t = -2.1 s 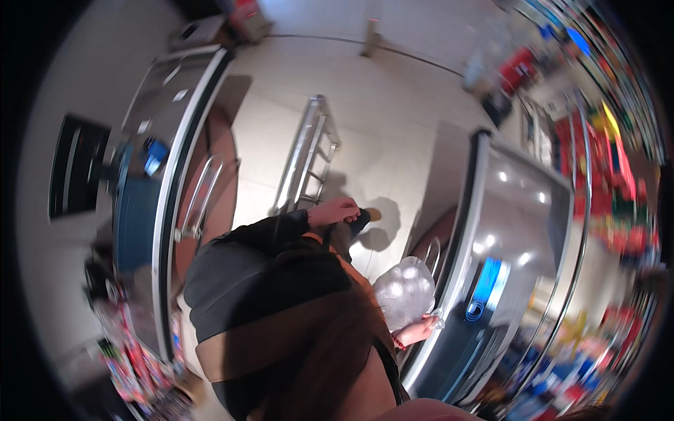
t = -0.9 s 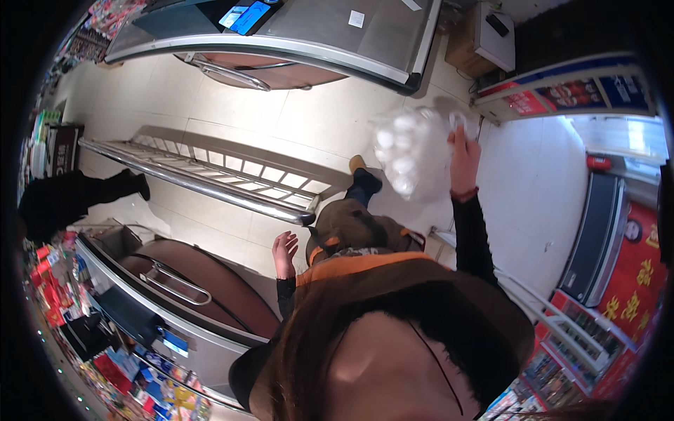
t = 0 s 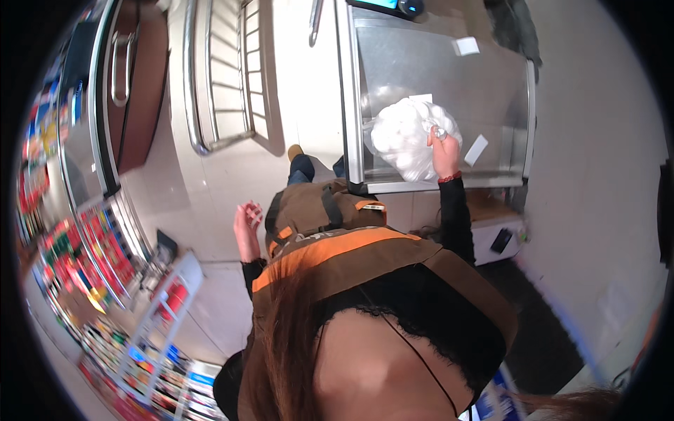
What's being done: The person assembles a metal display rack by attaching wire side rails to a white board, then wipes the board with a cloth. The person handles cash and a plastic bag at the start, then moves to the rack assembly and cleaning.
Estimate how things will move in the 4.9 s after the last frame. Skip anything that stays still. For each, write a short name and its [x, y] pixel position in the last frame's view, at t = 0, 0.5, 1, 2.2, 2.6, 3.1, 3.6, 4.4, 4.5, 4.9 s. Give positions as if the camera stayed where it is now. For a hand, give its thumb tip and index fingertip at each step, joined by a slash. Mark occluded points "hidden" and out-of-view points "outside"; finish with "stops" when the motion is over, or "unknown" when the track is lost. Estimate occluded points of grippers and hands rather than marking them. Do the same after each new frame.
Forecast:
clear plastic bag of white eggs: [411, 138] [401, 136] [401, 137] [150, 30] hidden hidden hidden hidden hidden hidden
left hand: [236, 208]/[248, 202] [242, 234]/[251, 226] [245, 224]/[252, 217] [106, 51]/[120, 38] unknown
right hand: [434, 129]/[432, 142] [423, 125]/[423, 138] [424, 134]/[425, 144] outside unknown

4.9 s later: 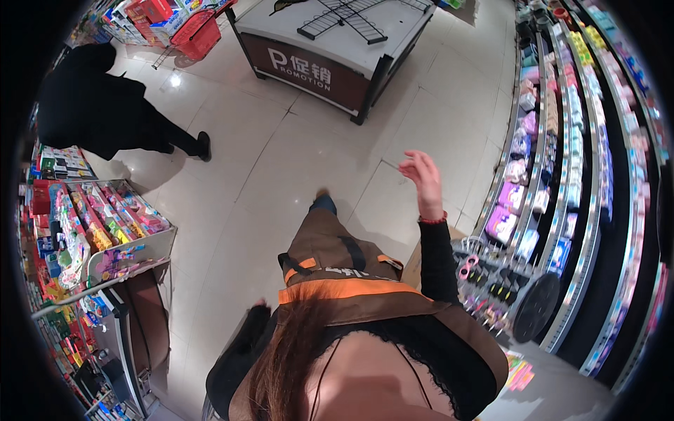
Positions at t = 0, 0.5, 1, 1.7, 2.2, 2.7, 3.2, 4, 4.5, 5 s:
black wire side rail: [348, 15] [348, 15] [331, 14] outside outside [462, 5] [439, 13] [425, 8] stops
left hand: [277, 280]/[277, 285] [311, 109]/[311, 114] [374, 112]/[374, 119] [373, 49]/[372, 54] [411, 1]/outside [440, 13]/[439, 12] [441, 15]/[439, 13] [416, 26]/[413, 24] stops
right hand: [419, 158]/[408, 155] [397, 31]/[389, 35] [358, 33]/[367, 38] [424, 3]/[428, 6] [495, 8]/[498, 7] [507, 15]/[507, 11] outside outside stops

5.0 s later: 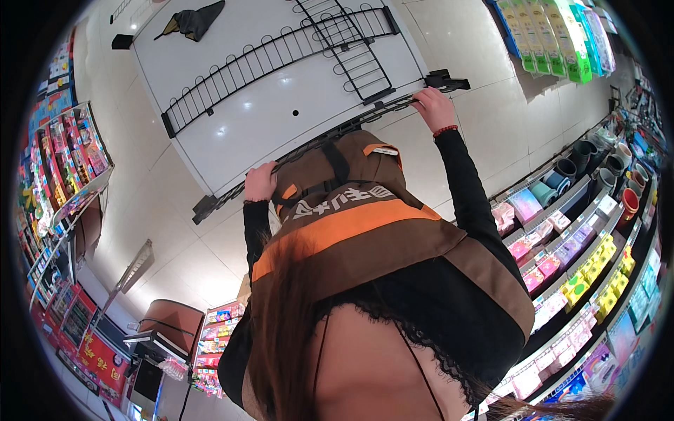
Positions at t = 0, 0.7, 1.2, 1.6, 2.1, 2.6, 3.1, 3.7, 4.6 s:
black wire side rail: [337, 133] [309, 142] [310, 142] [312, 139] [319, 136] [319, 134] [312, 138] [306, 138] [363, 115]
black wire side rail: [342, 38] [342, 38] [342, 38] [342, 38] [339, 33] [336, 30] [323, 23] outside [478, 41]
left hand: [272, 174]/[274, 165] [278, 167]/[278, 161] [282, 159]/[277, 159] [284, 162]/[280, 163] [287, 170]/[283, 170] [290, 166]/[284, 168] [290, 162]/[287, 162] [333, 133]/[328, 133] [354, 95]/[353, 108]
right hand: [413, 103]/[417, 99] [406, 100]/[407, 96] [401, 101]/[405, 97] [390, 104]/[390, 81] [381, 66]/[386, 73] [378, 58]/[378, 71] [374, 56]/[376, 65] [393, 20]/[398, 26] [479, 63]/[467, 71]

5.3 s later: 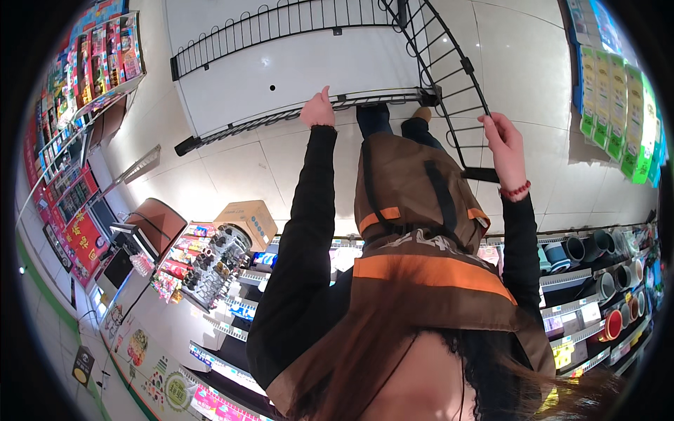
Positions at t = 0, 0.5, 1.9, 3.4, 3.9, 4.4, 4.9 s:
black wire side rail: [311, 108] [293, 114] [305, 113] stops
black wire side rail: [437, 47] [372, 15] [520, 32] hidden hidden outside outside
left hand: [326, 86]/[323, 101] [311, 95]/[311, 99] [454, 11]/[465, 21] unknown
right hand: [486, 118]/[480, 120] [454, 116]/[452, 118] [568, 173]/[562, 183] unknown

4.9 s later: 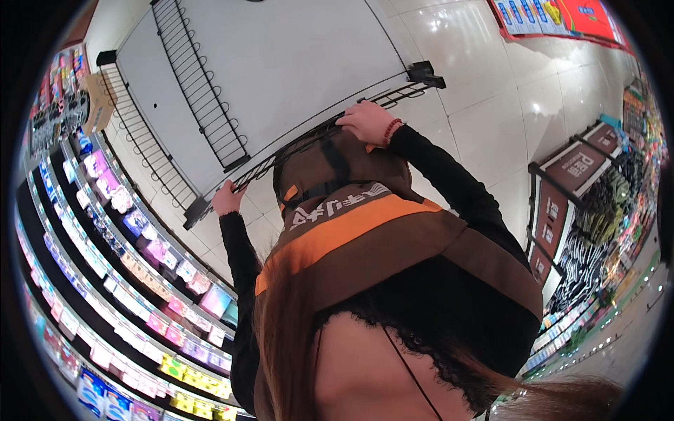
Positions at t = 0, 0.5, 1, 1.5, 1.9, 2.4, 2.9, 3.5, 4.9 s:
black wire side rail: [311, 139] [309, 132] [307, 136] [307, 137] [306, 137] [305, 138] [298, 138] [297, 142] [308, 130]
left hand: [246, 186]/[232, 190] [244, 183]/[229, 189] [246, 185]/[231, 190] [245, 184]/[231, 188] [245, 184]/[231, 188] [249, 184]/[235, 188] [260, 171]/[248, 172] [261, 169]/[251, 173] [214, 126]/[201, 133]
right hand: [347, 128]/[342, 124] [343, 122]/[338, 120] [344, 125]/[340, 121] [343, 123]/[339, 120] [343, 123]/[340, 120] [348, 124]/[344, 121] [351, 114]/[344, 112] [358, 113]/[347, 112] [349, 134]/[357, 106]

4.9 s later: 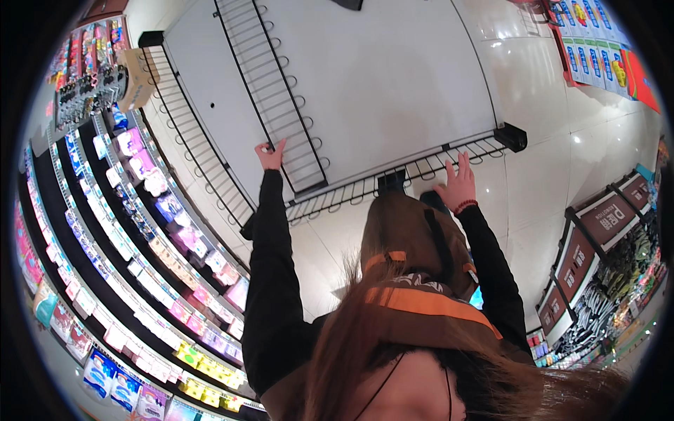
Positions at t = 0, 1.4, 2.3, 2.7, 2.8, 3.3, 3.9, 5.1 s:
black wire side rail: [269, 86] [576, 270] [645, 155] hidden hidden hidden hidden outside
left hand: [283, 141]/[266, 145] [309, 381]/outside [639, 142]/[639, 128] [626, 92]/[623, 69] [630, 98]/[627, 78] unknown
right hand: [435, 185]/[448, 159] [442, 92]/[411, 120] unknown

